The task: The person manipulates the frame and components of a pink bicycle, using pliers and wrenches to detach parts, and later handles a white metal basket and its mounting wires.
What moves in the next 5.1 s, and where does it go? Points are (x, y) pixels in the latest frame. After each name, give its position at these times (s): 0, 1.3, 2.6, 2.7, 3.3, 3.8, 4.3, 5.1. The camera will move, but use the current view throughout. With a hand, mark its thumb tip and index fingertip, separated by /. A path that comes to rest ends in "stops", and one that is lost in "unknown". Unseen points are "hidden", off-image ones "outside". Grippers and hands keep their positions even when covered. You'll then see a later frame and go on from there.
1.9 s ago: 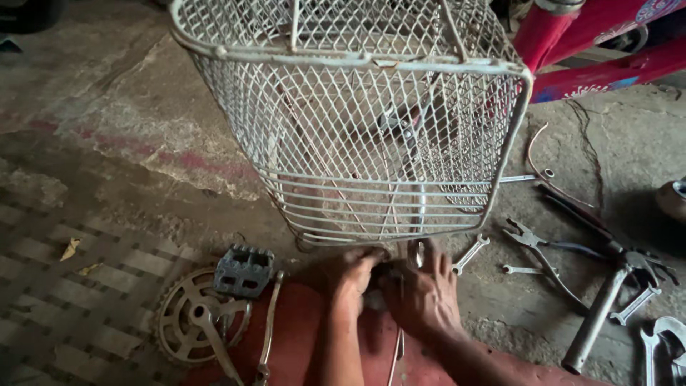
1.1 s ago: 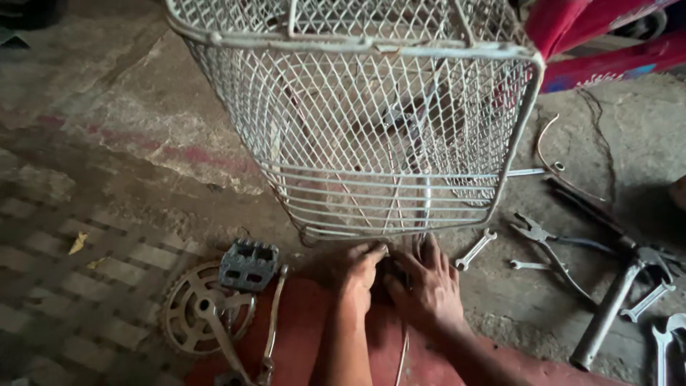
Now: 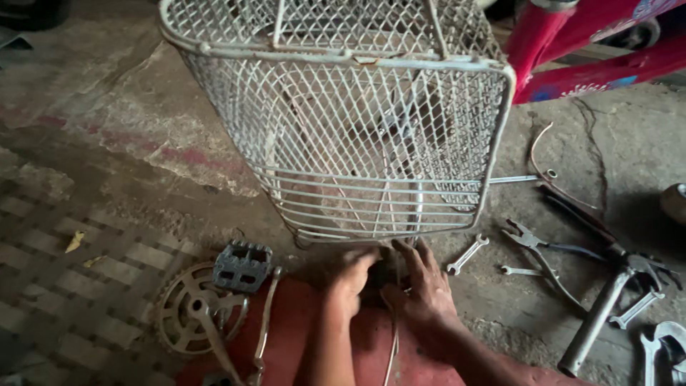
pink brake cable: (337, 187) (339, 183) (344, 182) (343, 181) (349, 179) (342, 188) (333, 188) (336, 184)
right hand: (388, 291)/(399, 239) (390, 293)/(393, 247) (390, 290)/(398, 243) (390, 290)/(397, 242) (392, 287)/(394, 238) (392, 241)/(392, 237) (378, 253)/(380, 250) (387, 255)/(388, 250)

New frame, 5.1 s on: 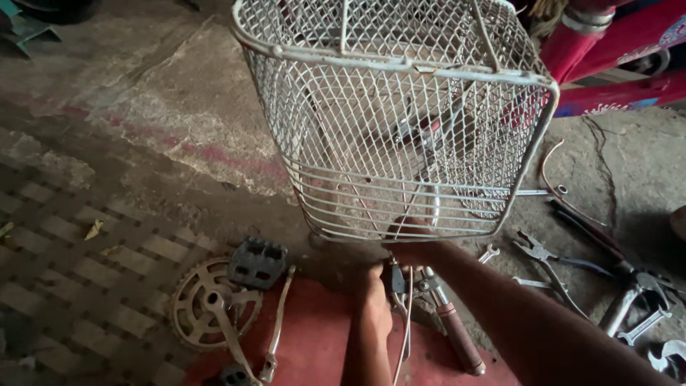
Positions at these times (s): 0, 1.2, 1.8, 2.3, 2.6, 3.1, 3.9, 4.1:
pink brake cable: (354, 184) (352, 191) (362, 197) (350, 197) (341, 195) (335, 197) (333, 199) (339, 198)
right hand: (401, 258)/(401, 253) (405, 259)/(404, 254) (413, 262)/(409, 259) (407, 265)/(405, 269) (405, 264)/(405, 273) (415, 298)/(439, 258) (435, 293)/(438, 258) (436, 291)/(443, 256)

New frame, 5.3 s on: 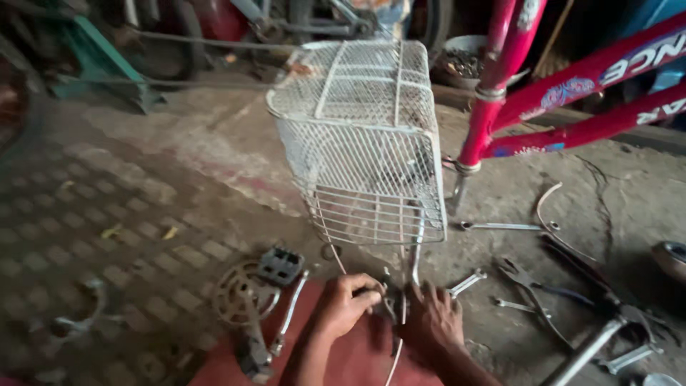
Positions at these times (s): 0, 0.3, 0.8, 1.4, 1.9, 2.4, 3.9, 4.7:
pink brake cable: (330, 241) (372, 194) outside outside outside outside outside outside
left hand: (378, 295)/(381, 291) (380, 194)/(383, 188) outside outside outside outside/(431, 21) outside outside
right hand: (390, 316)/(402, 281) (360, 231)/(360, 231) outside unknown

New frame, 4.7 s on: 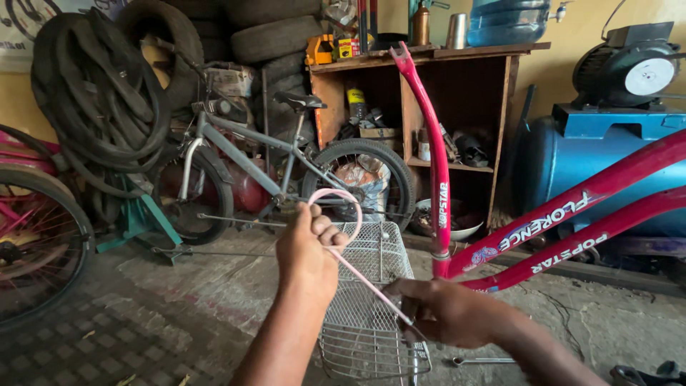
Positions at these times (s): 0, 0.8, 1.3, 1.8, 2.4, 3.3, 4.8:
pink brake cable: (345, 238) (426, 231) (404, 234) (437, 235) (443, 244) (461, 244) hidden
left hand: (300, 202)/(316, 213) (417, 236)/(425, 252) (375, 209)/(386, 222) (413, 201)/(419, 211) (424, 206)/(438, 226) (444, 221)/(448, 225) (447, 372)/(434, 365)
right hand: (408, 312)/(391, 296) (439, 251)/(455, 247) (456, 224)/(444, 225) (482, 219)/(458, 220) (445, 237)/(443, 243) (491, 224)/(462, 237) (553, 301)/(541, 301)

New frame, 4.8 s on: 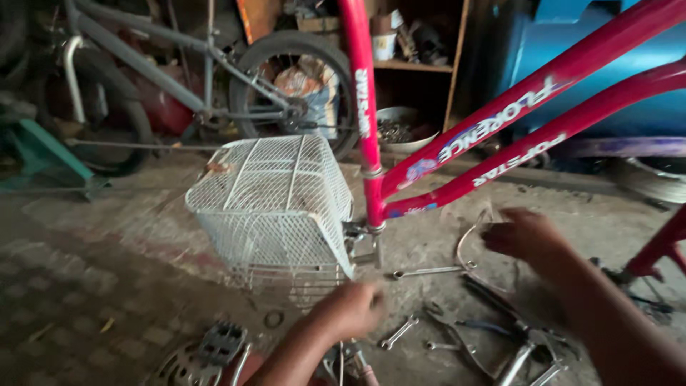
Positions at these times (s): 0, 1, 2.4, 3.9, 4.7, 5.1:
metal basket support rods: (150, 146) (150, 146) (150, 146) (345, 150) (304, 90) (287, 78)
long pink brake cable: (342, 365) (268, 332) (301, 307) stops
left hand: (386, 305)/(374, 298) (297, 348)/(292, 347) (152, 228)/(161, 234) (355, 149)/(360, 95) (307, 90)/(299, 55) (295, 75)/(278, 31)
right hand: (496, 218)/(485, 219) (437, 174)/(441, 146) (368, 116)/(379, 122) (366, 54)/(373, 60) (360, 58)/(372, 64) (358, 54)/(372, 60)

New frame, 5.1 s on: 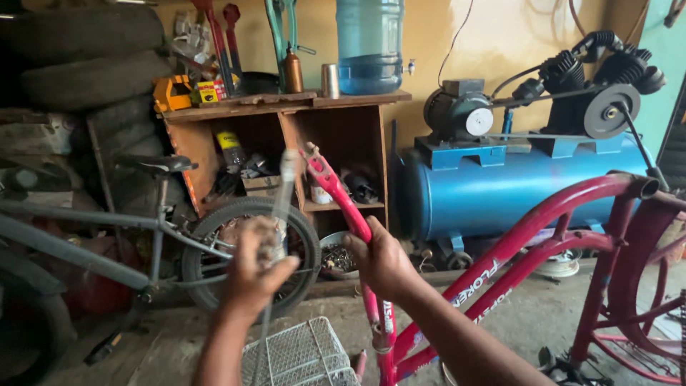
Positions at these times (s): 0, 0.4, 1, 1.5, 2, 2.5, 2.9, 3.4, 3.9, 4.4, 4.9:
metal basket support rods: (273, 252) (313, 274) (318, 216) (301, 201) (298, 205) (289, 206) (306, 203) (360, 271) (320, 312) (342, 349) hidden
left hand: (294, 262)/(273, 225) (346, 255)/(306, 191) (365, 182)/(312, 148) (372, 183)/(325, 163) (380, 200)/(324, 159) (368, 186)/(322, 163) (387, 182)/(336, 151) (341, 181)/(344, 141) (332, 171)/(340, 166) (327, 270)/(326, 277) (334, 347)/(345, 343)
right hand: (347, 241)/(356, 241) (352, 240)/(359, 242) (365, 263)/(368, 259) (353, 200)/(346, 215) (370, 203)/(361, 212) (374, 207)/(365, 216) (395, 210)/(383, 222) (416, 236)/(409, 247) (405, 245)/(400, 264) (300, 315)/(312, 316) (335, 369)/(353, 367)

